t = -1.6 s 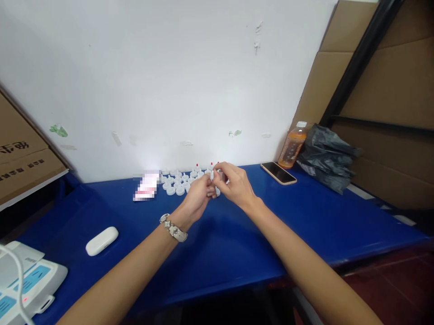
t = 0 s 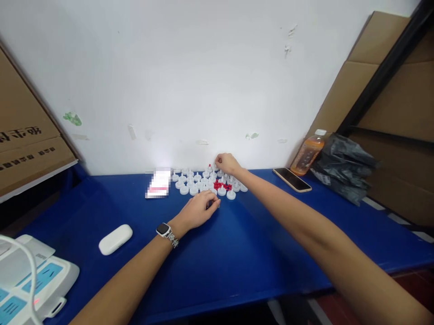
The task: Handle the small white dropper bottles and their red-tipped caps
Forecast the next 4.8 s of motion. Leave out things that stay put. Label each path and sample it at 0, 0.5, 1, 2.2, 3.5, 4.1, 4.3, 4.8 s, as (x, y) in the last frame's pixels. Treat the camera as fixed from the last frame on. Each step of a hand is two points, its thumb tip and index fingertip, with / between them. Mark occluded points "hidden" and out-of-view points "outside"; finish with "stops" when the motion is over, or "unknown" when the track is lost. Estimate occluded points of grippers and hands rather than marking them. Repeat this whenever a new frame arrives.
white nozzle cap: (210, 171) (210, 171) (209, 167) (232, 190) (235, 175) (207, 172) (207, 171) hidden
left hand: (220, 201)/(219, 209) (219, 200)/(217, 207) (217, 199)/(215, 206) (225, 186)/(223, 194) (216, 194)/(214, 201) (216, 199)/(213, 207) (215, 198)/(213, 206) (227, 192)/(223, 200)
right hand: (218, 163)/(217, 165) (215, 165)/(215, 165) (210, 162)/(210, 163) (228, 177)/(228, 188) (235, 170)/(233, 172) (211, 168)/(208, 167) (210, 166)/(208, 165) (239, 165)/(238, 166)

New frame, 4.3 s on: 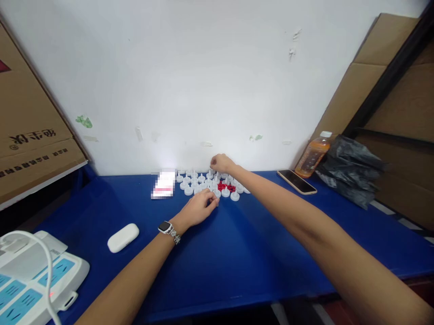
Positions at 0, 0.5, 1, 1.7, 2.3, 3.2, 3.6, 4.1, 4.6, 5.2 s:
white nozzle cap: hidden (242, 171) (235, 169) (238, 203) (255, 184) (231, 181) (208, 173) hidden hidden hidden
left hand: (220, 199)/(218, 207) (232, 193)/(228, 201) (233, 197)/(228, 206) (235, 197)/(234, 198) unknown
right hand: (214, 167)/(212, 166) (243, 167)/(243, 168) (236, 165)/(236, 166) (236, 186)/(235, 194) (254, 179)/(249, 180) (233, 176)/(230, 179) (207, 166)/(205, 167) (217, 162)/(216, 163) (238, 167)/(239, 168) (242, 162)/(241, 163)

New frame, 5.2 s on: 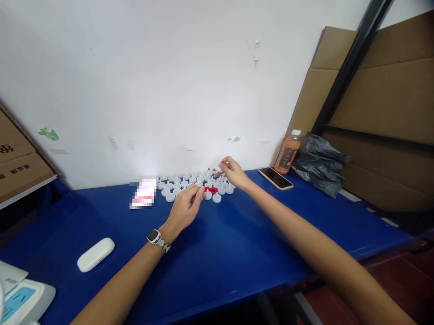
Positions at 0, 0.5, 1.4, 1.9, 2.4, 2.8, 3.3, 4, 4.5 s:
white nozzle cap: (219, 169) (223, 204) (223, 189) (229, 188) (222, 188) (192, 179) (179, 177) hidden hidden
left hand: (204, 190)/(205, 200) (219, 202)/(218, 200) (201, 186)/(202, 198) (217, 178)/(214, 184) (198, 201)/(197, 209) (193, 202)/(193, 210) (193, 204)/(191, 211) (194, 204)/(192, 210) (209, 199)/(206, 206)
right hand: (219, 165)/(219, 166) (215, 188)/(220, 212) (223, 183)/(221, 190) (227, 175)/(224, 188) (221, 175)/(216, 186) (191, 172)/(190, 177) (181, 173)/(179, 174) (201, 163)/(200, 166) (214, 171)/(215, 173)

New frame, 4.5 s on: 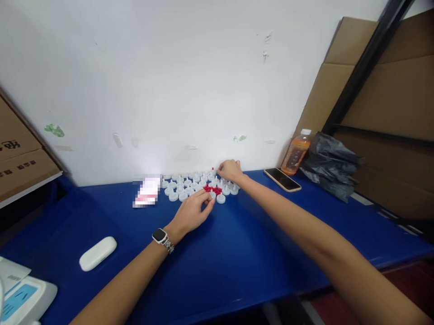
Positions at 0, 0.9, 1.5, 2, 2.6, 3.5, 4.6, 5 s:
white nozzle cap: (214, 173) (219, 168) (218, 203) (216, 203) (229, 184) (224, 178) hidden hidden
left hand: (213, 199)/(210, 207) (209, 200)/(207, 207) (219, 207)/(219, 210) (217, 206)/(213, 209) (211, 181)/(207, 187) (211, 204)/(208, 212) (214, 212)/(210, 214) (216, 215)/(210, 216)
right hand: (218, 171)/(220, 173) (221, 157)/(221, 160) (213, 188)/(209, 192) (211, 188)/(211, 198) (230, 173)/(228, 184) (223, 172)/(224, 177) (224, 195)/(222, 193) (223, 199)/(221, 193)

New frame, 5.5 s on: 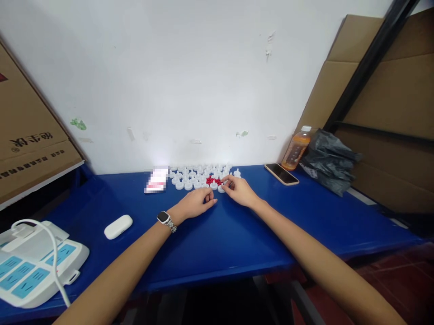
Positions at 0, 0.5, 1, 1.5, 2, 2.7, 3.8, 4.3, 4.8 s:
white nozzle cap: (221, 189) (221, 190) (215, 196) (216, 197) (217, 197) (217, 197) (217, 198) (214, 191) (216, 190)
left hand: (217, 200)/(212, 202) (217, 200)/(214, 198) (217, 199)/(216, 195) (218, 201)/(216, 197) (218, 201)/(217, 197) (219, 201)/(217, 197) (219, 202)/(216, 198) (219, 195)/(217, 189) (219, 193)/(219, 185)
right hand: (223, 186)/(221, 183) (222, 190)/(221, 189) (224, 186)/(222, 188) (218, 185)/(219, 184) (219, 185)/(221, 186) (221, 188)/(219, 187) (215, 193)/(216, 195) (216, 184)/(219, 188) (217, 180)/(218, 185)

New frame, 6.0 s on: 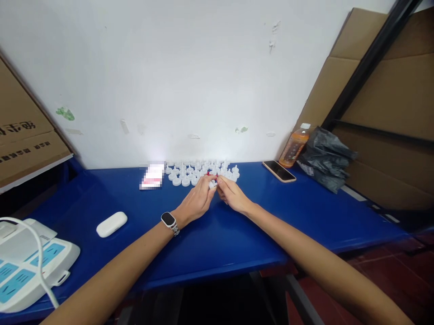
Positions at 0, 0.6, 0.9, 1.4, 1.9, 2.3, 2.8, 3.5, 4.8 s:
white nozzle cap: (213, 184) (214, 182) (213, 184) (217, 192) stops
small red tip: (216, 178) (215, 177) (214, 178) (218, 187) stops
left hand: (214, 189)/(218, 179) (216, 187)/(218, 168) (217, 189)/(217, 171) (209, 190)/(210, 189) (206, 186)/(208, 187) (206, 184)/(207, 185) (213, 183)/(213, 178) (211, 185)/(210, 183) (213, 188)/(214, 177)
right hand: (217, 180)/(219, 191) (218, 175)/(221, 182) (215, 180)/(218, 181) (218, 190)/(218, 189) (216, 179)/(216, 179) (211, 179)/(210, 180) (216, 172)/(214, 175) (218, 184)/(219, 185) (212, 178)/(213, 179)

